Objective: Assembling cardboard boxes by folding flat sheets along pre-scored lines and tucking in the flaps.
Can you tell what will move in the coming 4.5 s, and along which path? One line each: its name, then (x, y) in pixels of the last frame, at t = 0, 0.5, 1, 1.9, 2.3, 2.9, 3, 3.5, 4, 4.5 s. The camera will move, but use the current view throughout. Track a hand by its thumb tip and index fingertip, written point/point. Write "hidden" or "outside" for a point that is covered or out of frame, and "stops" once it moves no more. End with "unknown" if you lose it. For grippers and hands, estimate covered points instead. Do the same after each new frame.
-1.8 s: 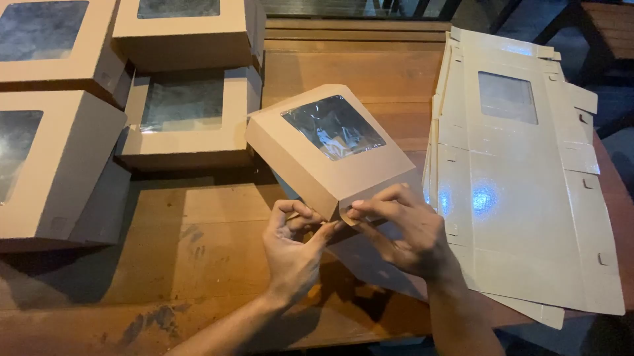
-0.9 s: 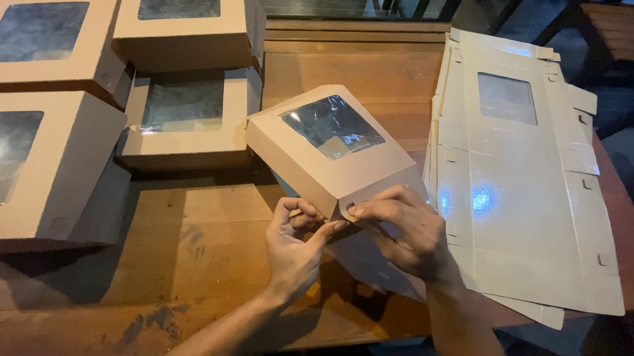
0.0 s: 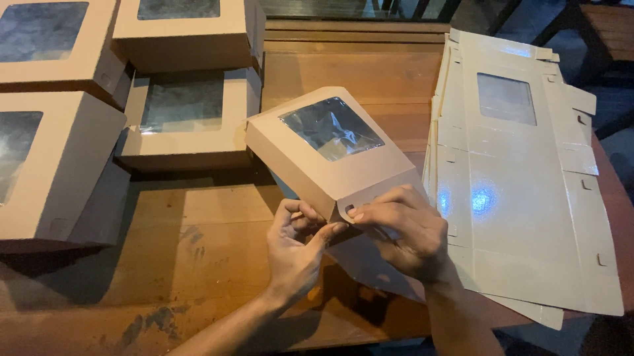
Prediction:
left hand: (341, 225)/(315, 220) (342, 226)/(314, 218) (316, 217)/(301, 199) (331, 213)/(343, 216) (331, 215)/(336, 220) (335, 215)/(341, 219) (340, 224)/(342, 218) (340, 225)/(339, 219) (348, 229)/(346, 225) (342, 227)/(345, 211)
right hand: (358, 220)/(357, 215) (358, 222)/(359, 216) (365, 214)/(352, 212) (371, 215)/(352, 214) (363, 230)/(349, 212) (362, 216)/(357, 214) (357, 218)/(360, 213) (340, 240)/(358, 177) (341, 228)/(345, 176) (378, 203)/(392, 167)

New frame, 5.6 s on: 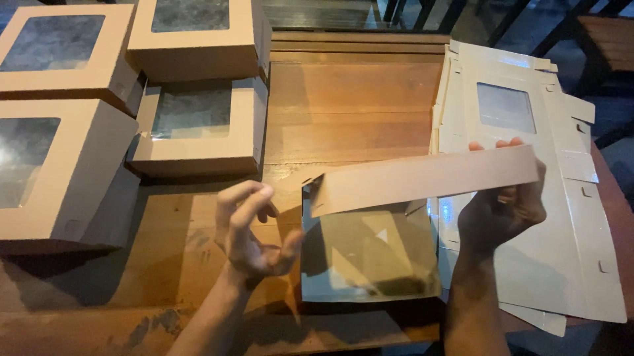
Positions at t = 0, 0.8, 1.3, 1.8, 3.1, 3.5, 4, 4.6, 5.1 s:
brown cardboard box with window: (386, 213) (369, 201) (390, 205) (386, 199) (376, 193) (374, 191) (371, 193) (357, 208) (349, 216)
left hand: (295, 231)/(271, 193) (304, 220)/(299, 207) (331, 242)/(328, 236) (328, 241)/(331, 236) (334, 244)/(336, 238) (336, 240)/(337, 224) (306, 222)/(304, 223) (262, 210)/(240, 209) (249, 200)/(246, 205)
right hand: (498, 169)/(509, 143) (480, 267)/(497, 256) (358, 252)/(365, 244) (366, 244)/(375, 240) (353, 250)/(376, 241) (341, 267)/(348, 272) (405, 306)/(401, 265) (409, 202)/(422, 158) (397, 201)/(399, 167)

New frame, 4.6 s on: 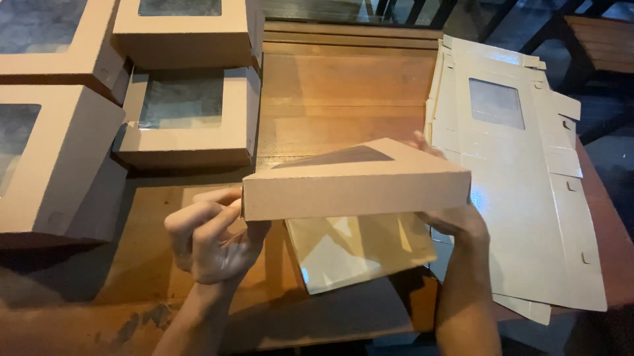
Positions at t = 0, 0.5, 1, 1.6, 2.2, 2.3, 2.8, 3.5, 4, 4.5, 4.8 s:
brown cardboard box with window: (357, 201) (348, 210) (361, 194) (356, 185) (352, 158) (353, 158) (354, 175) (343, 155) (343, 156) (353, 130) (357, 96)
left hand: (262, 202)/(239, 201) (248, 192)/(245, 196) (283, 181)/(272, 159) (278, 222)/(295, 162) (286, 201)/(288, 142) (281, 208)/(289, 147) (307, 202)/(292, 163) (295, 187)/(277, 160) (305, 188)/(284, 168) (293, 185)/(284, 160) (332, 215)/(322, 230)
right hand: (406, 196)/(420, 152) (394, 195)/(396, 161) (399, 184)/(406, 148) (413, 198)/(415, 149) (434, 173)/(418, 142) (459, 157)/(423, 147) (407, 185)/(422, 166) (403, 180)/(410, 161) (389, 187)/(392, 166) (415, 172)/(422, 128) (437, 153)/(410, 142)

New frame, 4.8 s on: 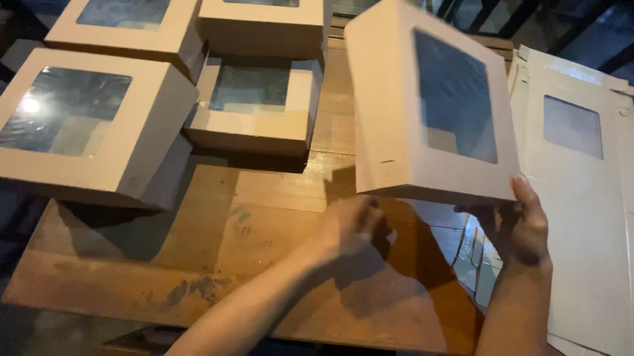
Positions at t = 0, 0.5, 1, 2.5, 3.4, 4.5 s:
brown cardboard box with window: (436, 107) (317, 112) (257, 97) (258, 90) stops
left hand: (387, 222)/(374, 235) (391, 238)/(393, 211) (390, 257)/(384, 252) (400, 233)/(393, 232) stops
right hand: (518, 179)/(484, 162) (392, 182)/(387, 142) (316, 132)/(331, 105) (504, 331)/(526, 264) (473, 322)/(512, 261) (535, 254)/(529, 264)

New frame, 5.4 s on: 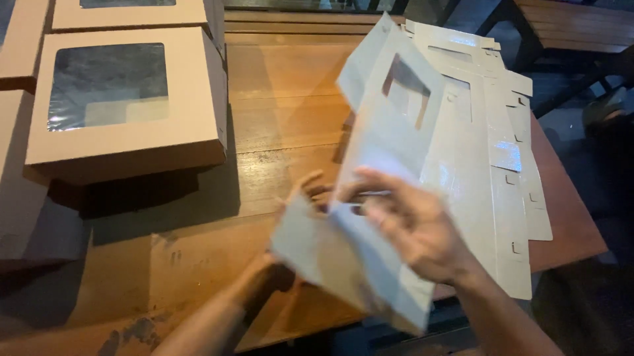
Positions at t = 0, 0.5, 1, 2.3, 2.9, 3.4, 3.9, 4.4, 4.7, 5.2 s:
flat cardboard box sheet with window: (381, 178) (341, 173) (372, 171) (394, 205) (401, 163) (381, 146) (387, 135) (390, 143) (391, 147) (387, 148)
flat cardboard box sheet with window: (466, 173) (466, 171) (486, 165) (482, 161) stops
left hand: (315, 232)/(342, 195) (230, 186)/(282, 155) (300, 216)/(308, 207) (271, 184)/(272, 178) (267, 171)/(253, 152) (263, 174)/(251, 154) (264, 189)/(247, 140) (288, 189)/(270, 179) (298, 182)/(267, 172) (288, 179)/(276, 183)
right hand: (376, 210)/(367, 173) (441, 183)/(462, 173) (465, 190)/(500, 178) (509, 190)/(536, 189) (534, 182)/(548, 182) (426, 180)/(444, 145) (344, 202)/(324, 173) (344, 185)/(348, 180) (342, 174)/(355, 162) (318, 200)/(304, 163)

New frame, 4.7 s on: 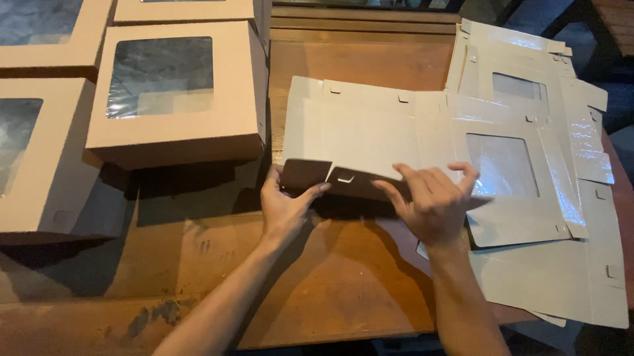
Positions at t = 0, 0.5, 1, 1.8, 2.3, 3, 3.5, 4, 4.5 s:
flat cardboard box sheet with window: (436, 158) (431, 158) (431, 161) (445, 159) (448, 164) (441, 165) (434, 178) (413, 192) (355, 205)
left hand: (332, 185)/(301, 172) (322, 181)/(309, 184) (313, 176)/(318, 213) (302, 171)/(303, 205) (303, 175)/(306, 209) (327, 180)/(327, 211) (326, 186)/(331, 216) (340, 224)/(323, 244) (247, 165)/(246, 161)
right hand: (379, 182)/(394, 170) (350, 205)/(340, 166) (355, 189)/(337, 168) (335, 183)/(322, 167) (325, 191)/(321, 180) (372, 191)/(368, 175) (354, 222)/(366, 182) (458, 174)/(479, 114) (423, 168)/(411, 159)

